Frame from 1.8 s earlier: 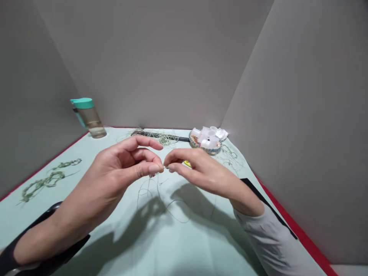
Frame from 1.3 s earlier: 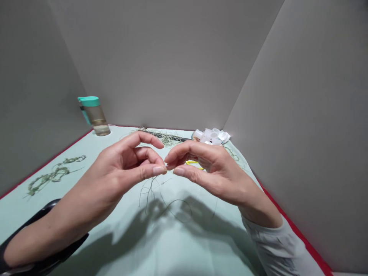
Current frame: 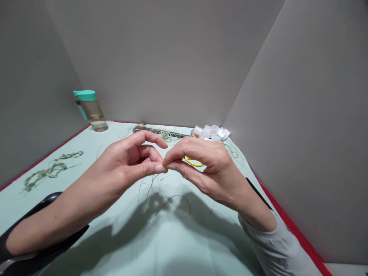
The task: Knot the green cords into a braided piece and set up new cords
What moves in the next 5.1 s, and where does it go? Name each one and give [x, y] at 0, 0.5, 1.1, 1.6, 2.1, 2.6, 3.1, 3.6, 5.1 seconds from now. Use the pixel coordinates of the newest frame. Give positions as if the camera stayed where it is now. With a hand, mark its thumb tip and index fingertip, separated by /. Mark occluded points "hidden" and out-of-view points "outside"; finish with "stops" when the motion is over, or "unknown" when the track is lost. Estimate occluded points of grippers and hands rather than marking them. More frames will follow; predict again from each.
bunch of light green cords: [165, 168] [168, 163] [167, 153] [166, 158] [163, 158] [161, 157] [159, 156] [150, 133] [207, 57]
left hand: [172, 158]/[167, 149] [177, 163]/[172, 170] [168, 152]/[170, 160] [164, 153]/[169, 156] [166, 149]/[166, 146] [160, 148]/[162, 153] [150, 147]/[155, 159] [122, 125]/[117, 133] [117, 183]/[116, 181]
right hand: [164, 163]/[166, 173] [166, 153]/[171, 167] [149, 180]/[158, 154] [154, 169]/[166, 172] [156, 170]/[169, 176] [157, 159]/[167, 176] [157, 156]/[162, 173] [172, 138]/[182, 157] unknown

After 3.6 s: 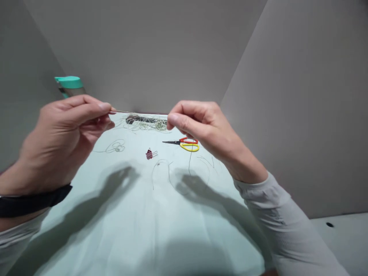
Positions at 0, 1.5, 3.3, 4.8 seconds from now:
bunch of light green cords: [141, 113] [192, 24] [216, 91] [191, 101]
left hand: [111, 107]/[107, 114] [113, 169]/[113, 167] [177, 182]/[156, 190] [160, 182]/[140, 188]

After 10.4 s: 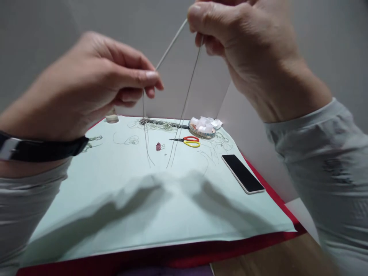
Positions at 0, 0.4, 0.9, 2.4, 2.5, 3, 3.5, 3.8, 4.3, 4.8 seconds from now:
bunch of light green cords: [174, 41] [203, 48] [200, 64] [170, 114] [169, 139] [164, 139] [159, 138] [160, 137] [159, 136] [159, 130]
small maroon binder clip: [159, 146] [159, 146] [159, 146] [159, 146] [159, 146] [159, 146] [159, 146] [158, 147] [158, 141] [163, 130]
left hand: [156, 90]/[155, 96] [144, 138]/[138, 140] [135, 165]/[132, 169] [165, 119]/[159, 124] [176, 141]/[168, 147] [166, 138]/[164, 142] [159, 133]/[156, 137] [160, 133]/[157, 137] [160, 132]/[156, 136] [159, 128]/[155, 132]
right hand: [192, 21]/[204, 25] [234, 15]/[240, 16] [229, 30]/[231, 28] [158, 103]/[174, 121] [163, 136]/[173, 145] [161, 136]/[167, 143] [158, 145]/[158, 143] [156, 147]/[157, 142] [157, 143]/[159, 140] [162, 134]/[166, 131]

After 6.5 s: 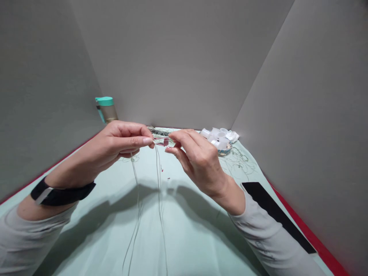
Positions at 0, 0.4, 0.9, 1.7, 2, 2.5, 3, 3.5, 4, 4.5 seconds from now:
bunch of light green cords: [155, 146] [155, 146] [156, 147] [159, 145] [160, 144] [162, 153] [160, 168] [158, 170] [158, 173] [161, 173]
small maroon binder clip: [165, 142] [163, 143] [163, 143] [161, 142] [163, 142] [165, 150] [164, 163] [161, 165] [161, 169] [163, 167]
left hand: [155, 142]/[147, 153] [154, 143]/[145, 154] [155, 143]/[146, 153] [156, 144]/[148, 153] [158, 143]/[153, 152] [162, 155]/[157, 160] [164, 162]/[162, 165] [162, 164]/[157, 169] [164, 172]/[161, 172] [162, 175]/[160, 177]
right hand: [169, 144]/[166, 145] [165, 146]/[164, 147] [165, 146]/[165, 146] [165, 147]/[164, 141] [166, 145]/[163, 136] [167, 151]/[162, 145] [161, 160]/[159, 159] [164, 162]/[156, 158] [162, 168]/[162, 161] [177, 166]/[179, 164]

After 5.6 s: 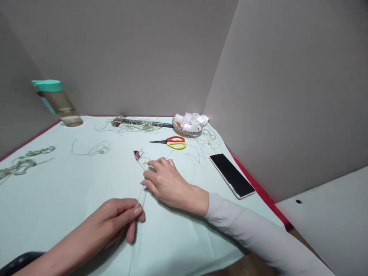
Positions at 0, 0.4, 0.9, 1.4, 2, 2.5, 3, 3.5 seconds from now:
bunch of light green cords: [142, 193] [147, 195] [135, 182] [137, 180] [140, 171] [144, 153] [142, 150] [141, 169]
right hand: [140, 182]/[147, 182] [135, 227]/[152, 224] unknown

